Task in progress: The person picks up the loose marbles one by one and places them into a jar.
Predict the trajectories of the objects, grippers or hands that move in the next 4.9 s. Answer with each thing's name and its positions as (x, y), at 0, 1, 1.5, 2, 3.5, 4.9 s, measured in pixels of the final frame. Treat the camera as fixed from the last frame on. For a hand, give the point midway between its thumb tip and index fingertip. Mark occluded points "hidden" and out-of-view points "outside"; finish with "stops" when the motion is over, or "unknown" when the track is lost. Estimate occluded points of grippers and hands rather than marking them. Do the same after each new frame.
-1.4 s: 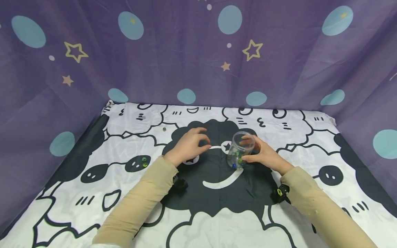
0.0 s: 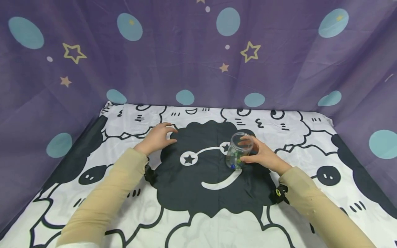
clear glass marble: (162, 130) (162, 130) (158, 129) (159, 128) (162, 129) (176, 137)
left hand: (172, 137) (156, 130) (156, 132) (159, 131) (160, 131) (172, 139)

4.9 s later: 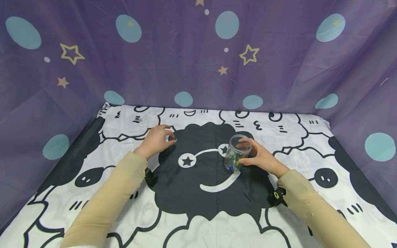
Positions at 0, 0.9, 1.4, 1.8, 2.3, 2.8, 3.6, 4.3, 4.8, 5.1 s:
clear glass marble: (175, 140) (185, 148) (196, 148) (205, 145) (217, 142) (227, 139) hidden hidden hidden hidden
left hand: (170, 141) (181, 150) (191, 150) (201, 147) (213, 144) (222, 141) (228, 142) (218, 149) (203, 152) (195, 153)

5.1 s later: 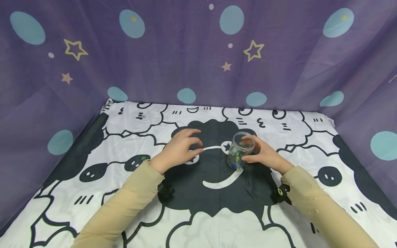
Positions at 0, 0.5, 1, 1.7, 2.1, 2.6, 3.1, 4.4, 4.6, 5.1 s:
left hand: (198, 150) (186, 152) (174, 149) (151, 146) (142, 151) (140, 155) (139, 156) (138, 162) stops

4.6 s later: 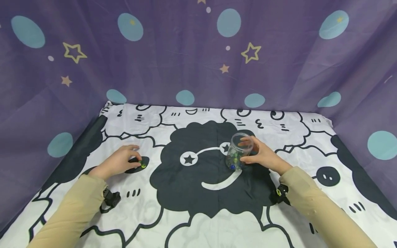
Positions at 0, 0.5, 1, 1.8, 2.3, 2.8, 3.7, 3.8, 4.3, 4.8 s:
green glass marble: (141, 162) (141, 161) (143, 157) (148, 152) (157, 152) (169, 151) (195, 148) (199, 147) (215, 141) (230, 138)
left hand: (137, 164) (136, 163) (139, 160) (143, 155) (152, 154) (165, 154) (191, 151) (194, 150) (210, 144) (227, 140)

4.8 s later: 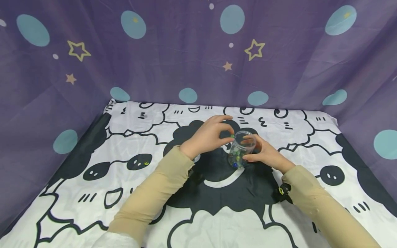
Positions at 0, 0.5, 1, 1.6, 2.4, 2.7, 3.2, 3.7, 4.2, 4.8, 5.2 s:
green glass marble: (233, 136) (246, 134) hidden hidden hidden hidden hidden hidden hidden hidden hidden
left hand: (229, 138) (242, 136) unknown

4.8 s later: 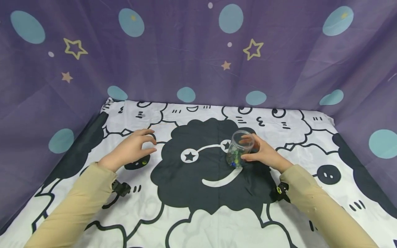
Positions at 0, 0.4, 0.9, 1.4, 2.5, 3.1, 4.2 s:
yellow-green glass marble: (144, 163) (144, 163) (144, 163) (144, 163) (145, 165) (144, 163) (163, 158)
left hand: (151, 148) (143, 153) (142, 158) (141, 160) (141, 168) (141, 166) (158, 161)

